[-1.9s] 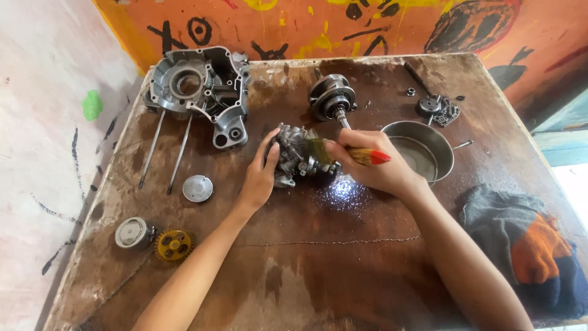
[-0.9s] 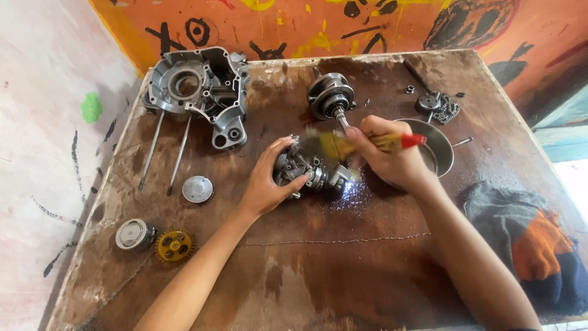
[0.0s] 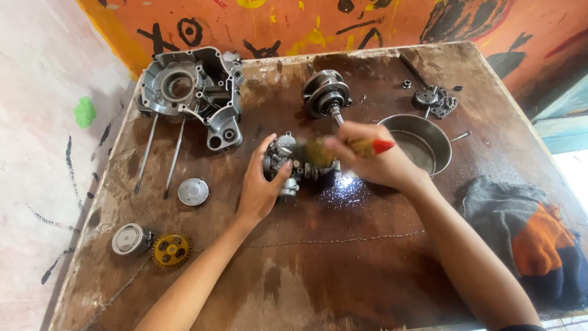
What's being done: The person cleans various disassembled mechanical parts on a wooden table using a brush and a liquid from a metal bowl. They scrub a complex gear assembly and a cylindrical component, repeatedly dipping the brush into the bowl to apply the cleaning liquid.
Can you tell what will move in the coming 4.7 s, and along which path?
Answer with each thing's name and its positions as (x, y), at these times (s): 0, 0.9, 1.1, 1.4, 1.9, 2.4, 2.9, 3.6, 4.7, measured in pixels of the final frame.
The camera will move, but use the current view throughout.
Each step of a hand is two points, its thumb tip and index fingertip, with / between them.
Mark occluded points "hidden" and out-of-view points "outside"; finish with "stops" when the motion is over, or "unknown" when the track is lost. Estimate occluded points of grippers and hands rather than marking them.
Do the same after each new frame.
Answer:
yellow paintbrush with red-tipped handle: (342, 150) (419, 122) (412, 104) (344, 134) (336, 142) (343, 155) (348, 156) (346, 173) (368, 156)
left hand: (290, 164)/(272, 134) (281, 166)/(270, 141) (275, 166)/(270, 144) (278, 166)/(272, 145) (279, 166)/(274, 142) (285, 166)/(277, 142) stops
right hand: (329, 147)/(343, 153) (408, 110)/(420, 117) (403, 86)/(417, 102) (334, 118)/(343, 136) (322, 126)/(333, 143) (327, 145)/(344, 157) (331, 142)/(353, 159) (328, 169)/(351, 173) (347, 150)/(372, 159)

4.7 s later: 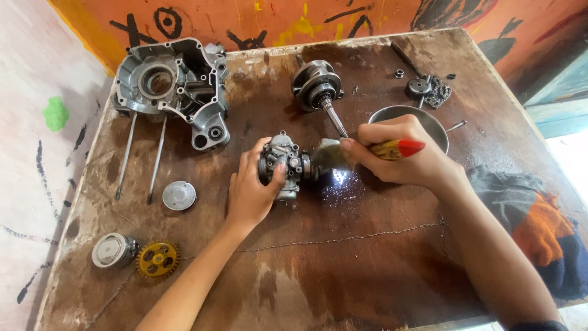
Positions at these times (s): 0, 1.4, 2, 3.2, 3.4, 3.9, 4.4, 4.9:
yellow paintbrush with red-tipped handle: (367, 153) (347, 160) (347, 167) (352, 155) (341, 164) (349, 151) (347, 171) (331, 184)
left hand: (283, 166)/(267, 140) (277, 169)/(267, 141) (277, 168)/(267, 142) (286, 172)/(270, 143) (280, 168)/(267, 139) (291, 178)/(272, 144) (296, 188)/(265, 141) (304, 196)/(278, 140)
right hand: (345, 147)/(372, 155) (329, 155)/(344, 166) (326, 160)/(350, 171) (340, 137)/(353, 155) (324, 155)/(339, 167) (338, 137)/(349, 154) (334, 153)/(346, 170) (315, 182)/(339, 189)

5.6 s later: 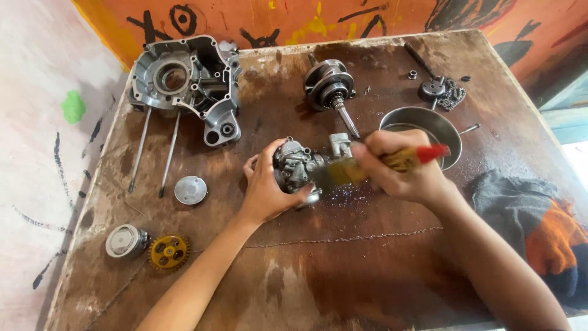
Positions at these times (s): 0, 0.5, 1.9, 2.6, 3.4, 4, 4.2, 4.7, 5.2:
yellow paintbrush with red-tipped handle: (377, 166) (431, 109) (361, 155) (365, 145) (364, 151) (364, 160) (365, 143) (366, 139) (354, 142)
left hand: (311, 191)/(281, 139) (303, 190)/(285, 145) (305, 191)/(286, 144) (305, 190)/(283, 138) (306, 191)/(283, 138) (306, 183)/(283, 136) (303, 171)/(288, 141) (301, 165)/(278, 142) (300, 161)/(281, 143)
right hand: (355, 151)/(373, 169) (415, 85)/(432, 106) (344, 142)/(358, 157) (358, 128)/(365, 146) (349, 140)/(370, 152) (343, 155)/(371, 165) (349, 129)/(371, 147) (352, 125)/(365, 142) (340, 136)/(358, 149)

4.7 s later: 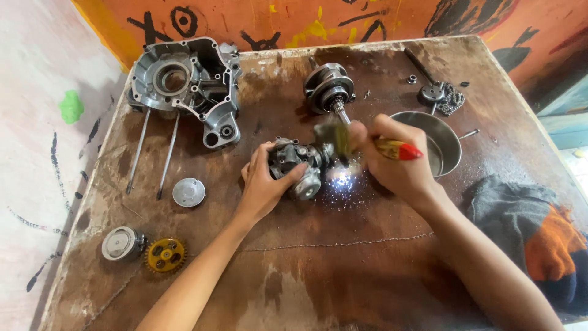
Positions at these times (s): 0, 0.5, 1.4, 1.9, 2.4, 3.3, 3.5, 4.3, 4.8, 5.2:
yellow paintbrush with red-tipped handle: (367, 144) (355, 148) (347, 164) (363, 146) (355, 164) (363, 149) (353, 159) (373, 145) (432, 135) (398, 118)
left hand: (302, 170)/(279, 146) (301, 166)/(282, 147) (298, 165)/(281, 146) (296, 165)/(278, 147) (292, 166)/(279, 147) (291, 164)/(280, 148) (287, 155)/(278, 141) (307, 194)/(300, 153) (308, 187)/(286, 149) (310, 192)/(288, 153)
right hand: (354, 130)/(366, 148) (341, 141)/(359, 154) (329, 158)/(352, 170) (355, 136)/(362, 153) (343, 158)/(356, 171) (356, 135)/(364, 151) (336, 153)/(354, 164) (356, 133)/(376, 142) (427, 115)/(435, 128) (400, 86)/(401, 113)

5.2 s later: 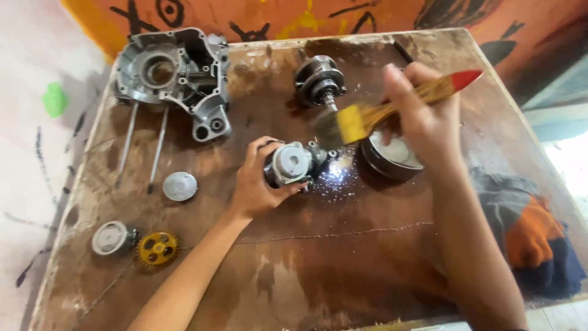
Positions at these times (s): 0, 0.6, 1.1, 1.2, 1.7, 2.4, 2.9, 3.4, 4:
yellow paintbrush with red-tipped handle: (390, 109) (344, 158) (332, 163) (348, 161) (353, 164) (346, 160) (346, 164) (338, 161) (334, 169)
right hand: (392, 76)/(393, 103) (326, 148)/(345, 158) (321, 156)/(350, 164) (325, 153)/(352, 162) (332, 152)/(350, 163) (334, 149)/(357, 161) (334, 146)/(349, 159) (322, 149)/(349, 164) (316, 156)/(352, 172)

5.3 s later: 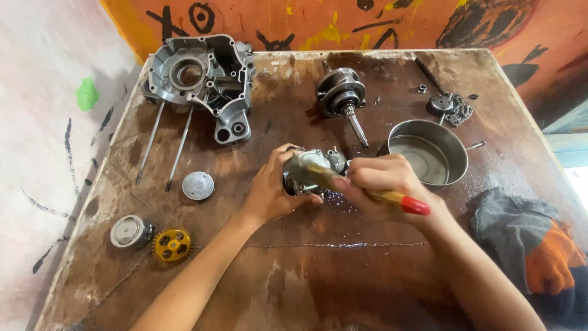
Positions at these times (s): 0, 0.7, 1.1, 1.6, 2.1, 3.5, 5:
yellow paintbrush with red-tipped handle: (357, 188) (371, 162) (363, 148) (377, 140) (317, 170) (382, 82) (350, 166)
metal carburetor assembly: (313, 171) (312, 171) (314, 171) (317, 170) (289, 190) (210, 219) (210, 219)
steel crankshaft with bearing: (342, 94) (342, 94) (342, 94) (342, 94) (342, 94) (343, 104) (333, 160)
left hand: (320, 204)/(298, 151) (322, 195)/(298, 149) (322, 194)/(297, 148) (320, 197)/(296, 148) (276, 226)/(267, 167) (363, 119)/(330, 117) (294, 175)/(312, 151)
right hand: (341, 176)/(374, 188) (344, 150)/(373, 168) (348, 136)/(364, 152) (359, 130)/(363, 130) (316, 204)/(312, 181) (376, 90)/(369, 78) (334, 179)/(367, 176)

